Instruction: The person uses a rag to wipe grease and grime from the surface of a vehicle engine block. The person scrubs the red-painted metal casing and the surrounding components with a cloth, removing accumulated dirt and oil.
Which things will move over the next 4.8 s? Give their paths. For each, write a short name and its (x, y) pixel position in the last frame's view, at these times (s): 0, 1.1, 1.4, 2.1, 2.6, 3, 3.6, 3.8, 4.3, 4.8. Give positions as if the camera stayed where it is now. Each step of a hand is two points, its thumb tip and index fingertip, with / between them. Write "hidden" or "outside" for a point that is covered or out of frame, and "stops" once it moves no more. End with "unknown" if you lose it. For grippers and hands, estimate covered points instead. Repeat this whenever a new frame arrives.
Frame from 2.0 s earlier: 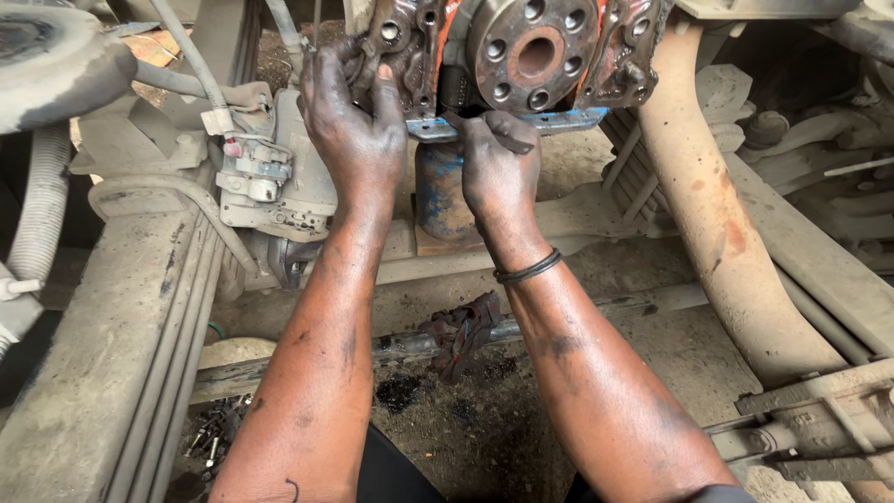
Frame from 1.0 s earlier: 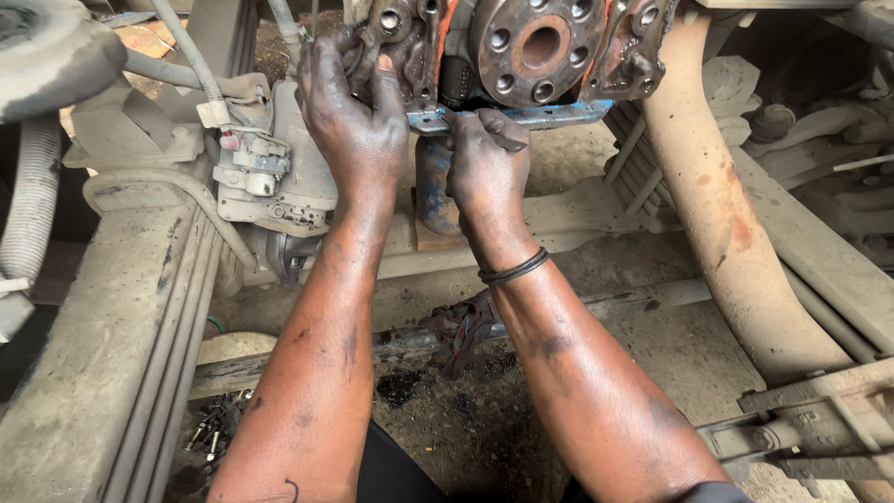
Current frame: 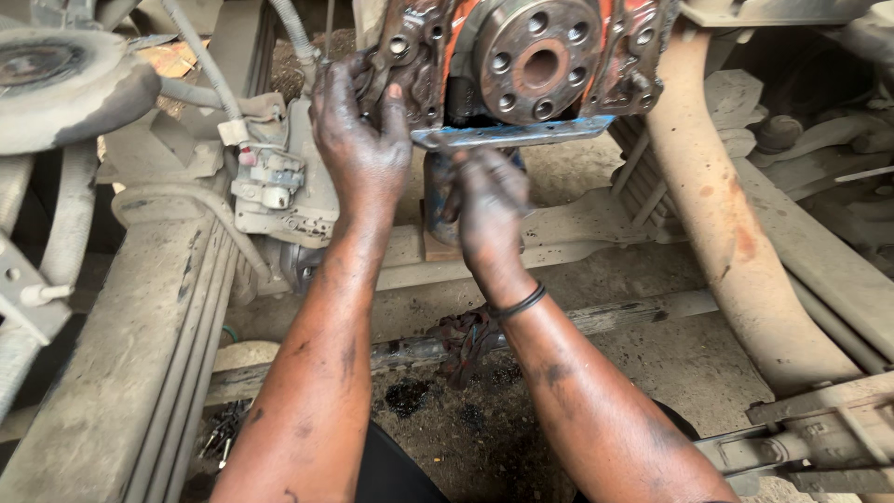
thin flat metal scraper blade: (492, 175) (492, 271) (490, 270) (488, 270) (488, 270) (489, 270) (492, 276) (502, 279) (639, 154) (621, 150)
left hand: (392, 89)/(361, 61) (419, 151)/(435, 131) (423, 147)/(430, 119) (416, 155)/(434, 127) (427, 146)/(425, 122) (411, 176)/(407, 170) (469, 179)/(464, 124) (535, 196)/(541, 138) (503, 309)/(489, 289) (473, 324)/(469, 333)
right hand: (461, 150)/(451, 171) (474, 256)/(481, 275) (473, 255)/(481, 272) (470, 258)/(477, 273) (470, 258)/(476, 272) (470, 258)/(476, 274) (469, 259)/(475, 273) (475, 261)/(479, 280) (624, 132)/(609, 158) (606, 134)/(596, 133)

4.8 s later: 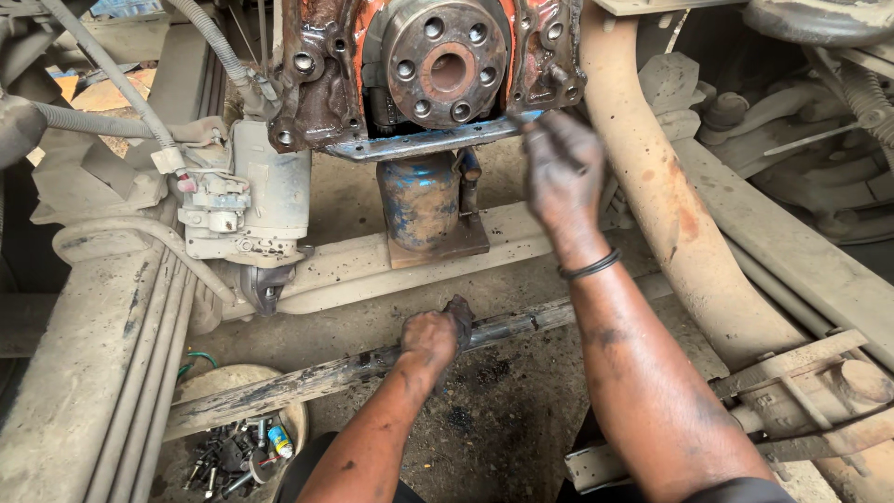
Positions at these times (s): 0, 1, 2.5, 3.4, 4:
thin flat metal scraper blade: (550, 141) (508, 147) (437, 169) (442, 155) (427, 153)
left hand: (442, 324)/(439, 333) (448, 318)/(443, 317) (444, 322)/(436, 335) (432, 329)/(419, 336) (442, 320)/(439, 337)
right hand: (533, 127)/(525, 127) (492, 132)/(485, 147) (415, 153)/(413, 167) (421, 144)/(410, 161) (410, 141)/(402, 154)

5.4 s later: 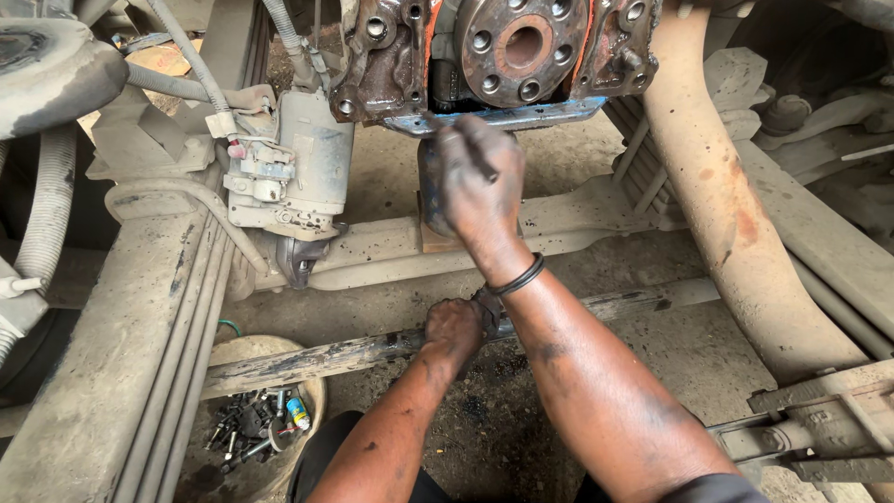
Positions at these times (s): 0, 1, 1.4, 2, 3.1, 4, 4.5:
thin flat metal scraper blade: (468, 148) (558, 155) (599, 126) (602, 132) (545, 132) (520, 147) (487, 144)
left hand: (468, 320)/(465, 324) (440, 303)/(444, 300) (445, 309)/(460, 299) (439, 311)/(451, 296) (434, 315)/(440, 308) (473, 325)/(462, 326) (466, 323)/(459, 318)
right hand: (450, 129)/(443, 150) (541, 124)/(531, 130) (574, 108)/(562, 131) (582, 116)/(570, 120) (518, 120)/(511, 129) (496, 124)/(488, 125) (463, 128)/(454, 137)

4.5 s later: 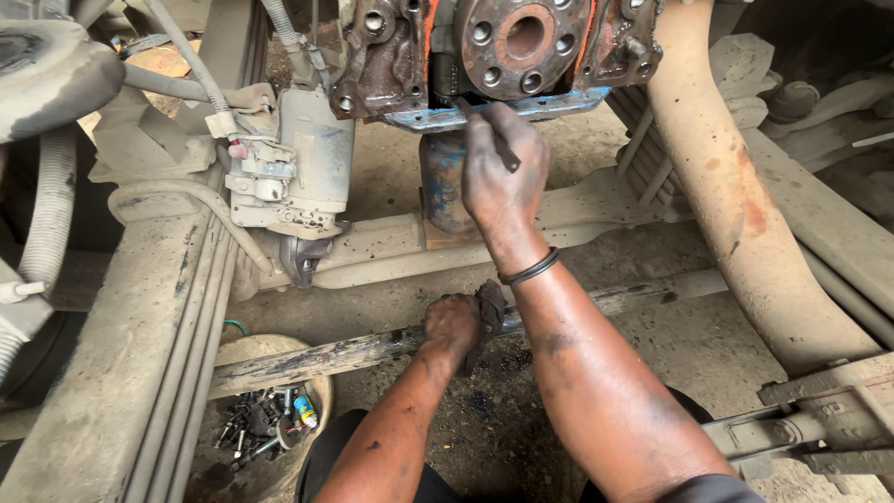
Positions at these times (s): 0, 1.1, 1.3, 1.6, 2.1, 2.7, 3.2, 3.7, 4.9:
thin flat metal scraper blade: (490, 137) (467, 135) (469, 145) (518, 147) (563, 134) (544, 135) (550, 136) (565, 195) (531, 206)
left hand: (471, 319)/(463, 314) (473, 316)/(466, 323) (469, 317)/(463, 317) (472, 314)/(465, 317) (477, 317)/(460, 309) (439, 315)/(449, 292) (440, 307)/(442, 297) (474, 320)/(461, 308) (461, 222)/(464, 224)
right hand: (466, 121)/(457, 130) (459, 118)/(458, 132) (467, 119)/(462, 120) (508, 127)/(498, 137) (542, 118)/(529, 132) (513, 117)/(511, 145) (512, 106)/(507, 114) (545, 180)/(538, 199) (535, 216)/(527, 218)

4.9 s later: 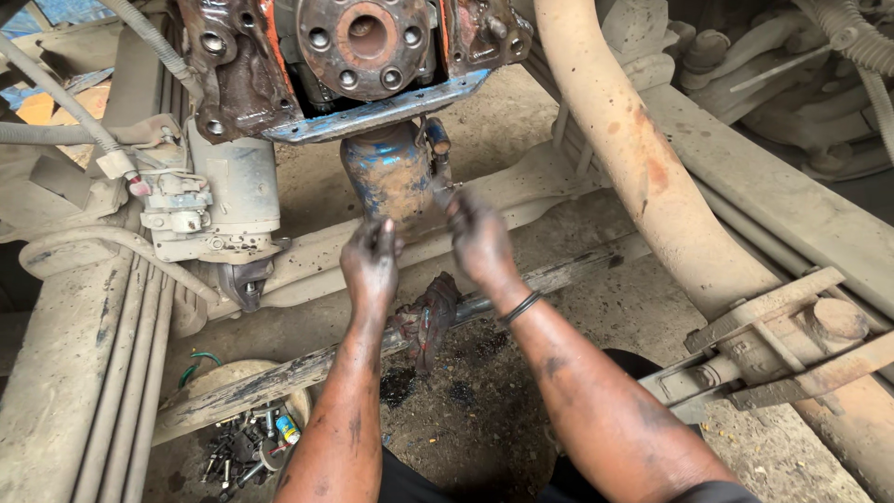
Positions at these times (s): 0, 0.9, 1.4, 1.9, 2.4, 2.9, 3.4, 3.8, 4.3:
thin flat metal scraper blade: (447, 200) (432, 111) (430, 117) (420, 124) (396, 131) (360, 142) (334, 152) (363, 130) (369, 140)
left hand: (387, 227)/(392, 228) (386, 336)/(377, 341) (393, 337)/(383, 344) (388, 343)/(372, 333) (406, 313)/(406, 335) (404, 310)/(403, 325) (410, 317)/(403, 329) (402, 315)/(399, 329) (402, 321)/(397, 334)
right hand: (451, 209)/(446, 212) (432, 122)/(424, 131) (423, 131)/(416, 138) (417, 134)/(409, 149) (392, 135)/(386, 146) (356, 150)/(353, 157) (337, 157)/(334, 157) (365, 143)/(359, 150) (367, 140)/(362, 146)

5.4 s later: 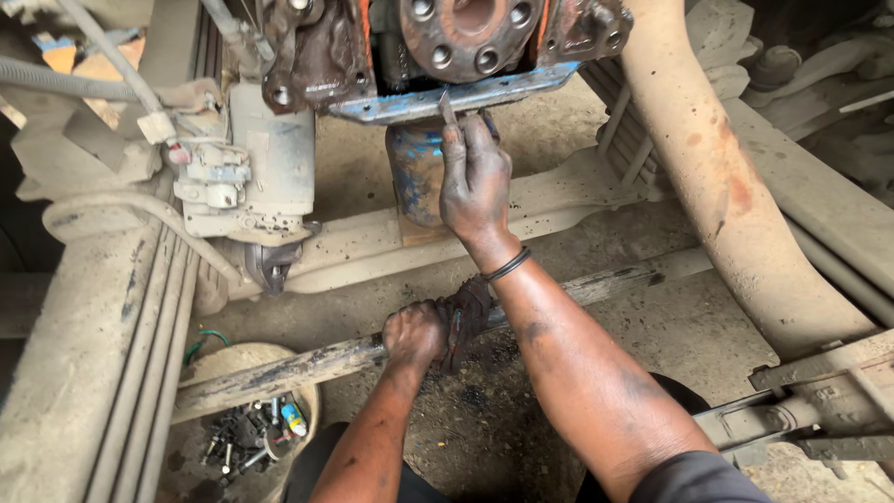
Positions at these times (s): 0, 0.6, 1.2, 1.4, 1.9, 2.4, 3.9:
thin flat metal scraper blade: (448, 116) (543, 92) (552, 89) (561, 89) (581, 90) (572, 153) (478, 174)
right hand: (452, 130)/(456, 146) (544, 102)/(528, 129) (551, 100)/(538, 126) (570, 93)/(546, 117) (583, 94)/(553, 118) (574, 122)/(546, 135) (471, 129)/(455, 140)

